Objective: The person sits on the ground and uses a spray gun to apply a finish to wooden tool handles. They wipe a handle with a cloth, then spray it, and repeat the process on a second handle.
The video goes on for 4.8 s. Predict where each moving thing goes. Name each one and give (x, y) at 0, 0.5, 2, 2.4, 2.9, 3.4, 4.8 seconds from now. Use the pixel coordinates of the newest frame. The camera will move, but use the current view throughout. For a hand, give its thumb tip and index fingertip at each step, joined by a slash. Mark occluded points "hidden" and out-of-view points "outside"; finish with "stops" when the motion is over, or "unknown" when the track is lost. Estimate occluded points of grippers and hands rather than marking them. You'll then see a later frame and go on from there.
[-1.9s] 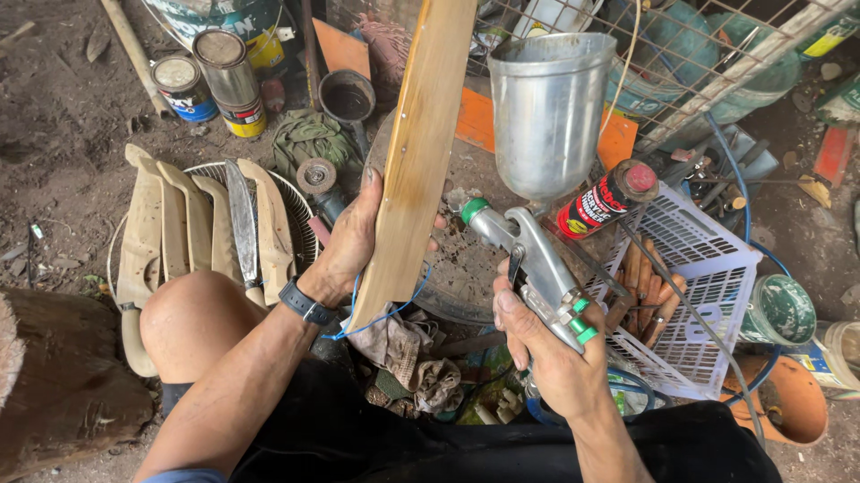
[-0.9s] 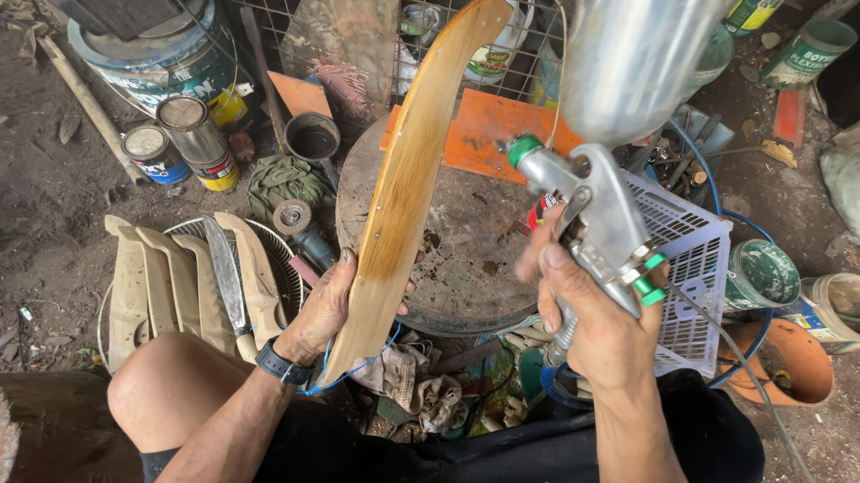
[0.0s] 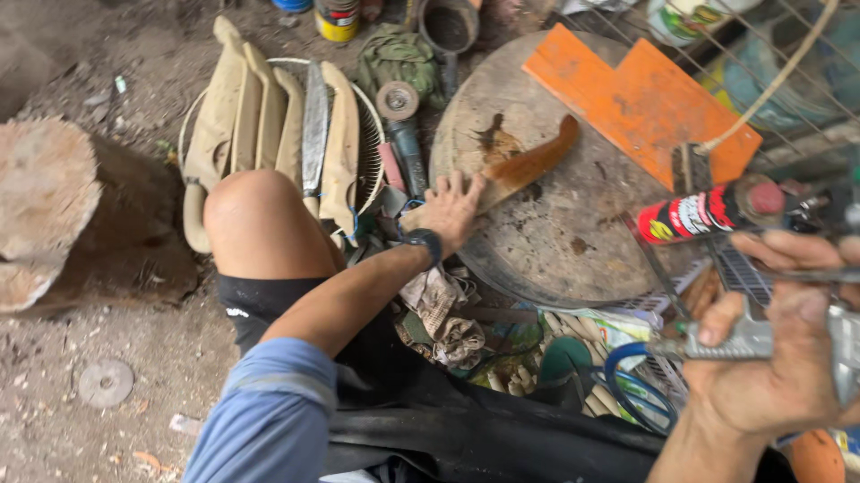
curved wooden sheath with blue string: (504, 178) (491, 182) (491, 182) (491, 182) (491, 182) (491, 182) (572, 86)
metal spray gun with cup: (833, 302) (755, 322) (832, 307) (823, 302) (816, 304) (773, 309) outside
machete with pale handle: (314, 138) (308, 134) (297, 154) (226, 54) (330, 233) (330, 246) (380, 199)
left hand: (480, 223)/(480, 174) (336, 150)/(323, 133) (312, 195)/(301, 198) (175, 78)/(166, 83) (203, 292)/(171, 311) (203, 316)/(185, 331) (306, 270)/(301, 264)
right hand: (807, 307)/(822, 258) (773, 307)/(744, 269) (810, 293)/(811, 261) (806, 285)/(811, 253) (807, 295)/(797, 266) (784, 286)/(764, 270) (801, 292)/(824, 249)

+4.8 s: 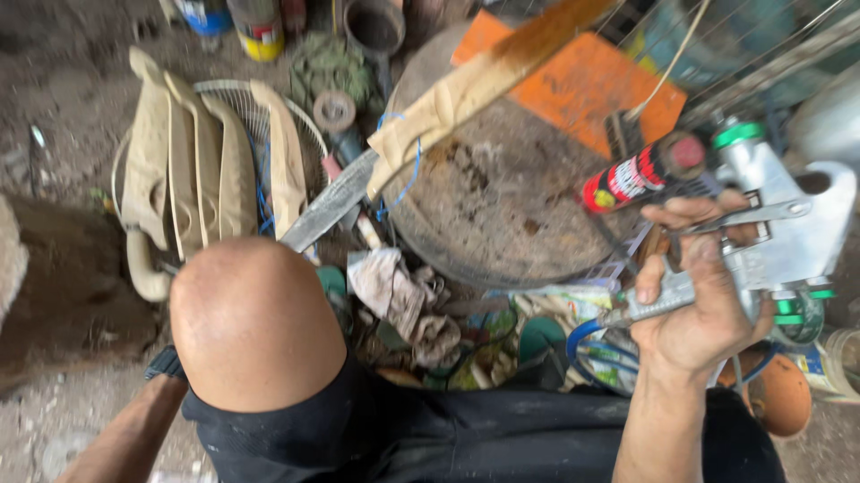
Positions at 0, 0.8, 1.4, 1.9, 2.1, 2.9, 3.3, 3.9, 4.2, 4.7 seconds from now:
curved wooden sheath with blue string: (490, 74) outside (536, 6) (534, 21) (533, 20) outside (531, 9) outside (536, 2) (547, 5)
metal spray gun with cup: (800, 221) outside (675, 217) (707, 167) (712, 161) (697, 146) (655, 165) (609, 192) (664, 155) (752, 119)
machete with pale handle: (320, 212) (453, 90) (438, 202) (421, 222) (417, 221) (421, 228) (419, 231) (416, 214) (422, 218) (422, 220)
left hand: (254, 297)/(248, 293) (426, 199)/(427, 185) (421, 276)/(431, 263) (406, 288)/(414, 271) (396, 289)/(397, 266) (409, 302)/(408, 296) (403, 295)/(406, 263) (406, 283)/(413, 262) (400, 285)/(414, 273) (404, 290)/(415, 272)
right hand: (709, 244)/(725, 200) (769, 248)/(799, 190) (621, 245)/(622, 211) (645, 195)/(658, 153) (651, 192)/(662, 150) (641, 181)/(641, 144) (606, 201)/(605, 173) (573, 231)/(566, 197) (615, 189)/(610, 166) (681, 157)/(680, 127)

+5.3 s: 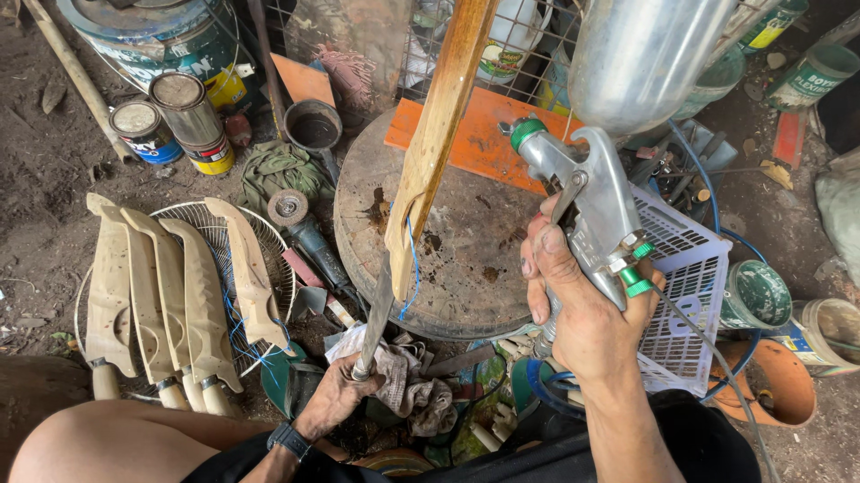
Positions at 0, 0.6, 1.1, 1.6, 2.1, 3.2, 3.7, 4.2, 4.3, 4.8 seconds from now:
curved wooden sheath with blue string: (441, 114) (409, 110) (380, 117) (376, 116) (381, 94) (410, 93) (419, 93) (439, 98) stops
metal spray gun with cup: (602, 188) (527, 265) (492, 307) (479, 337) (535, 310) (532, 293) (538, 272) (596, 254) (605, 252) (555, 276)
machete with pale handle: (378, 311) (370, 295) (361, 284) (361, 272) (358, 250) (366, 267) stops
left hand: (377, 385)/(383, 370) (375, 369)/(374, 363) (373, 360)/(370, 357) (378, 347)/(373, 346) (362, 334)/(361, 320) (367, 340)/(370, 326) (366, 339)/(367, 316) (367, 342)/(367, 327) (365, 339)/(365, 322) (363, 333)/(363, 318)
right hand: (544, 233)/(548, 204) (495, 309)/(491, 281) (469, 355)/(463, 326) (455, 379)/(450, 340) (502, 350)/(494, 307) (498, 341)/(492, 309) (497, 319)/(490, 289) (537, 297)/(539, 250) (553, 307)/(555, 251) (517, 317)/(515, 284)

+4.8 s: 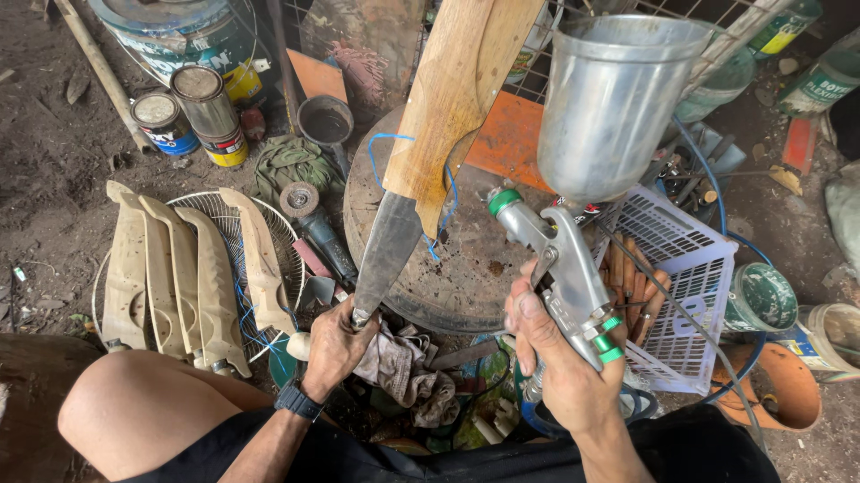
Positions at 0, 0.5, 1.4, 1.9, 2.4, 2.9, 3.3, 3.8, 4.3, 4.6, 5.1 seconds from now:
curved wooden sheath with blue string: (457, 87) (497, 61) (481, 95) (485, 94) (457, 85) (448, 76) (425, 82) (449, 91) (450, 88) (450, 96) (442, 98)
metal spray gun with cup: (567, 258) (607, 210) (682, 184) (618, 231) (566, 276) (520, 350) (541, 332) (558, 233) (627, 160) (693, 120) (595, 206)
machete with pale handle: (384, 259) (389, 260) (379, 277) (379, 274) (372, 270) (370, 265) (369, 260) (369, 273) stops
left hand: (374, 319)/(374, 305) (376, 318)/(370, 299) (364, 333)/(360, 311) (365, 329)/(361, 315) (363, 327)/(359, 307) (368, 320)/(360, 301) (373, 316)/(364, 306) (364, 325)/(357, 310) (367, 326)/(362, 316) (367, 327)/(361, 316) (368, 322)/(362, 307)
right hand: (529, 296)/(528, 266) (555, 256)/(556, 227) (617, 232)/(616, 193) (571, 269)/(571, 243) (536, 304)/(545, 252) (485, 363)/(489, 326) (508, 350)/(519, 327) (520, 265)/(518, 239) (571, 203)/(572, 185) (627, 170)/(632, 131) (554, 248)/(553, 221)

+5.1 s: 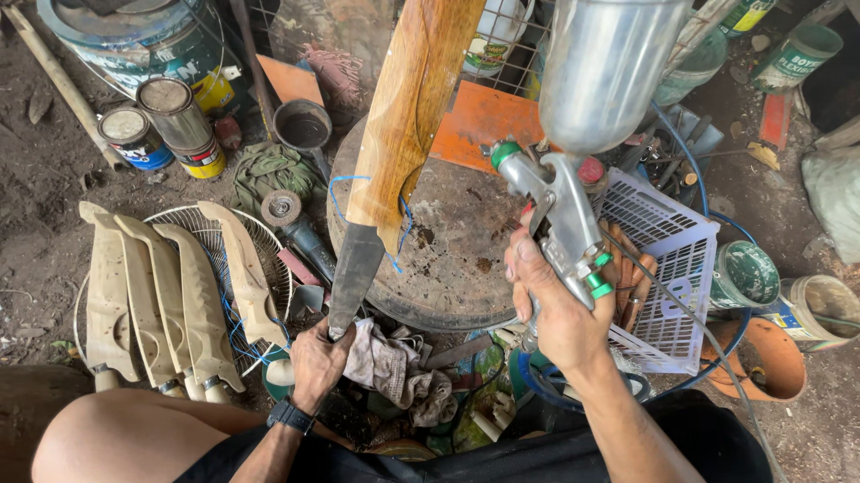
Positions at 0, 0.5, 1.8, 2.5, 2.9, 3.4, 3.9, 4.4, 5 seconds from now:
curved wooden sheath with blue string: (413, 97) (393, 104) (414, 110) (415, 88) (410, 99) (420, 108) (424, 107) (423, 112) (434, 117)
metal spray gun with cup: (566, 201) (513, 260) (498, 254) (550, 205) (522, 223) (490, 276) (499, 231) (530, 199) (560, 180)
machete with pale handle: (352, 279) (353, 257) (360, 257) (362, 257) (355, 266) (358, 273) (357, 279) stops
left hand: (352, 329)/(346, 314) (353, 318)/(345, 301) (350, 312)/(343, 311) (355, 325)/(339, 302) (357, 326)/(336, 318) (354, 331)/(334, 323) (350, 335)/(336, 326) (345, 333)/(340, 324) (343, 333)/(338, 330)
right hand: (527, 246)/(525, 219) (484, 299)/(482, 272) (467, 295)/(470, 270) (505, 248)/(497, 214) (485, 267)/(482, 252) (461, 317)/(458, 290) (466, 275)/(464, 254) (487, 247)/(491, 219) (509, 230)/(516, 199)

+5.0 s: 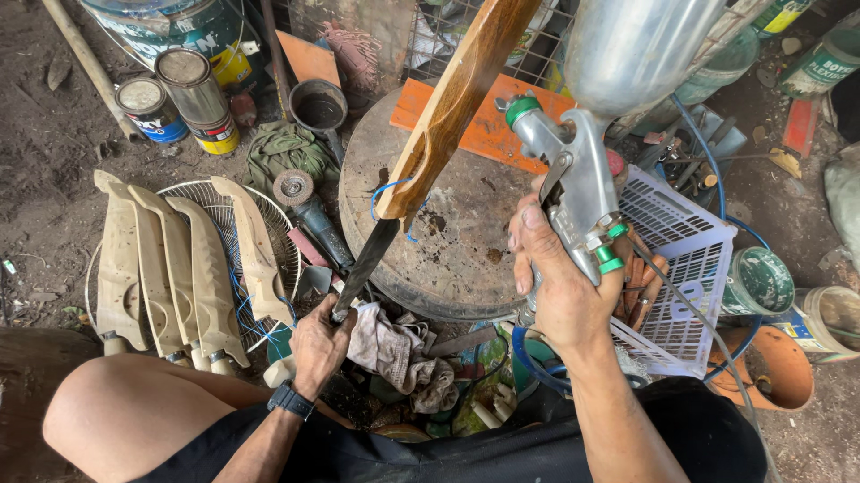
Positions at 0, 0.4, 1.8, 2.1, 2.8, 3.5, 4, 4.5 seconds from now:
curved wooden sheath with blue string: (453, 101) (460, 100) (429, 105) (416, 109) (407, 109) (383, 114) (388, 108) (393, 112)
metal spray gun with cup: (586, 164) (545, 211) (488, 262) (474, 274) (515, 236) (484, 258) (468, 281) (465, 270)
machete with pale handle: (364, 267) (368, 266) (367, 254) (366, 249) (366, 252) (360, 247) (370, 237) (379, 238)
left hand: (351, 314)/(346, 310) (353, 311)/(349, 311) (355, 312)/(352, 299) (356, 310)/(351, 293) (364, 313)/(351, 292) (367, 313)/(361, 303) (374, 315)/(368, 309) (392, 322)/(370, 312)
right hand: (530, 213)/(538, 183) (505, 255)/(506, 231) (459, 298)/(459, 281) (447, 309)/(446, 289) (480, 275)/(479, 249) (458, 297)/(460, 280) (448, 313)/(451, 285) (442, 305)/(449, 281)

